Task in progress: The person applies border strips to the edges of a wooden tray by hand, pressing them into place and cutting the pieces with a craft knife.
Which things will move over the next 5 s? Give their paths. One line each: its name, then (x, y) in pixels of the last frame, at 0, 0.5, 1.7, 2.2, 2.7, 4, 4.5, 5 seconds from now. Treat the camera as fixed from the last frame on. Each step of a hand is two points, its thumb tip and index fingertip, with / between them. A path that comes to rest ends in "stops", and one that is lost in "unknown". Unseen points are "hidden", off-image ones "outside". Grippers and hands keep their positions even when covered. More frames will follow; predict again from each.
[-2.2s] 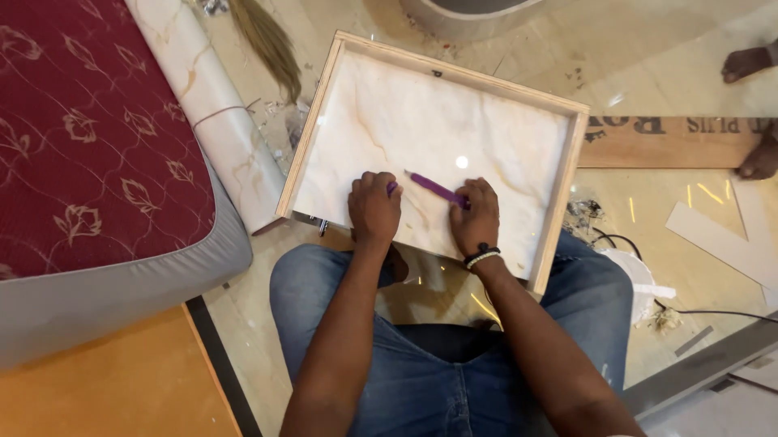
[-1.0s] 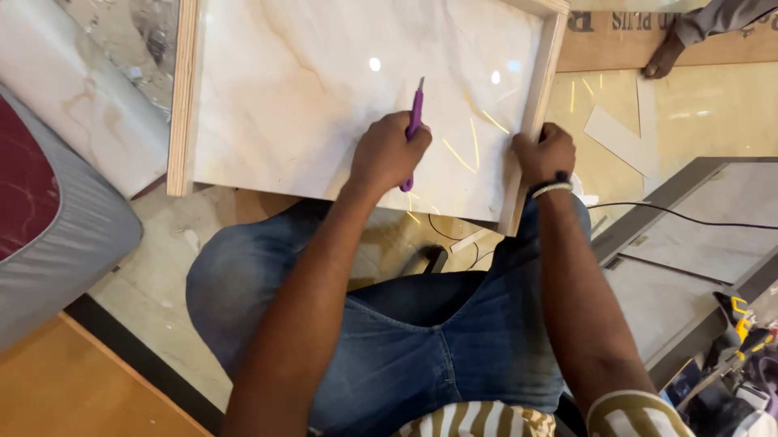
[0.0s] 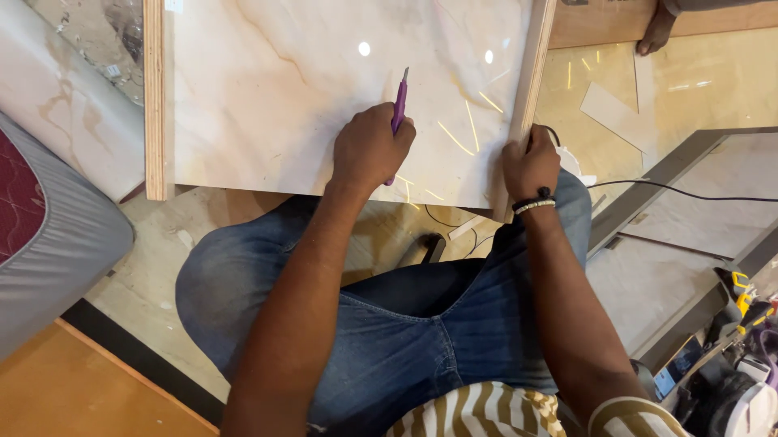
wooden tray with marble-pattern base: (345, 78) (346, 77) (373, 69) (379, 62) (383, 64) (376, 69) stops
left hand: (410, 119)/(396, 133) (408, 121)/(395, 136) (409, 120)/(392, 133) (409, 125)/(395, 136) (413, 127)/(395, 136) stops
right hand: (513, 142)/(523, 136) (503, 117)/(521, 132) (505, 180)/(517, 183) (497, 187)/(511, 188) (505, 184)/(508, 197) (506, 160)/(527, 149) (505, 162)/(522, 158) (504, 159)/(527, 154)

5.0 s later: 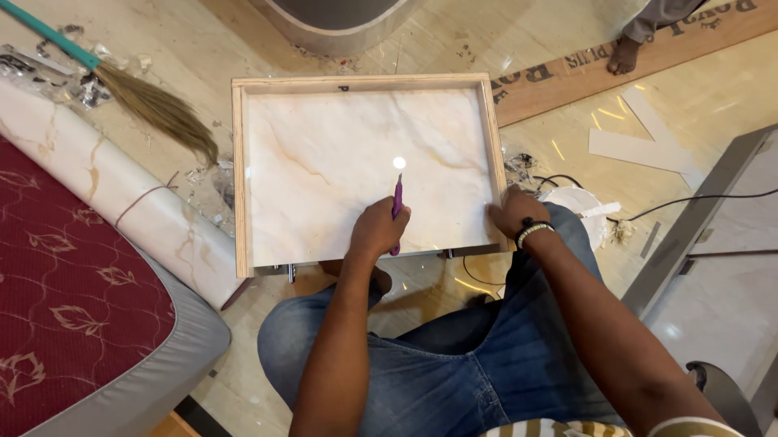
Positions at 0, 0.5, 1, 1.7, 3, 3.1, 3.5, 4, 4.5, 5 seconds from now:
purple craft knife: (397, 212) (395, 212) (394, 210) (416, 236) (409, 252) (413, 252) (425, 252) (418, 251) stops
left hand: (408, 208)/(397, 215) (407, 207)/(396, 216) (405, 205)/(394, 215) (440, 241)/(431, 239) (429, 249)/(429, 253) (433, 247)/(431, 254) (456, 260)/(443, 259) (440, 251)/(436, 251) (452, 258)/(436, 258) (438, 251)/(430, 250)
right hand: (493, 208)/(513, 199) (492, 209)/(508, 199) (491, 215)/(505, 199) (445, 238)/(441, 252) (447, 245)/(444, 254) (446, 242)/(450, 255) (448, 245)/(445, 259) (445, 252)/(438, 254) (448, 241)/(450, 260) (446, 251)/(429, 254)

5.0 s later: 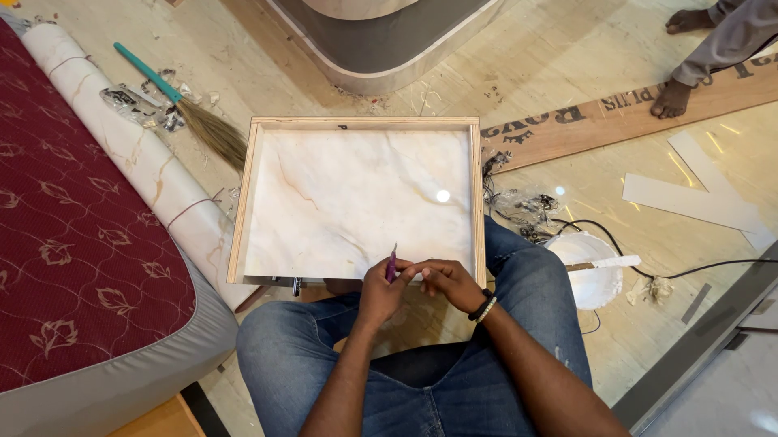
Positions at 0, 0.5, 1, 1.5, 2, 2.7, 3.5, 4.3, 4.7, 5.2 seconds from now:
left hand: (413, 270)/(409, 268) (408, 267)/(404, 267) (399, 260)/(402, 274) (419, 272)/(410, 275) (403, 262)/(406, 272) (411, 269)/(407, 273) (406, 270)/(406, 274) (410, 267)/(408, 267) (405, 263)/(405, 268) (411, 262)/(405, 271)

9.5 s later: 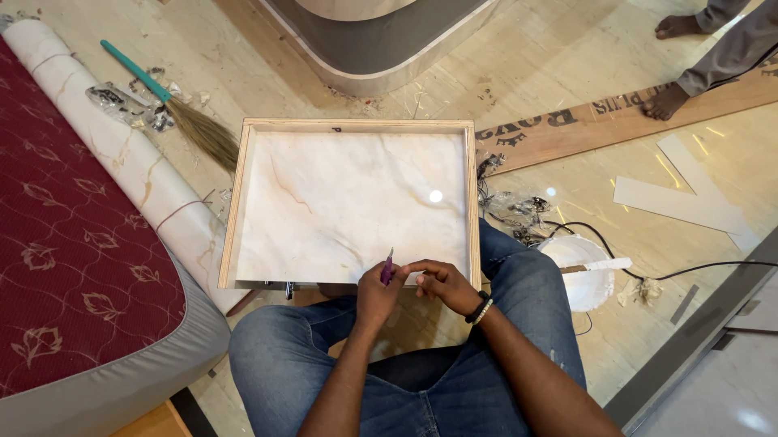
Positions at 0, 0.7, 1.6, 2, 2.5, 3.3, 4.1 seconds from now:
left hand: (407, 267)/(401, 275) (410, 276)/(400, 276) (409, 268)/(401, 279) (405, 269)/(402, 276) (411, 266)/(405, 275) (410, 264)/(405, 271) (399, 256)/(405, 258)
right hand: (416, 278)/(404, 271) (415, 278)/(404, 273) (417, 279)/(405, 272) (419, 277)/(407, 271) (420, 273)/(408, 269) (418, 277)/(407, 269) (421, 281)/(418, 256)

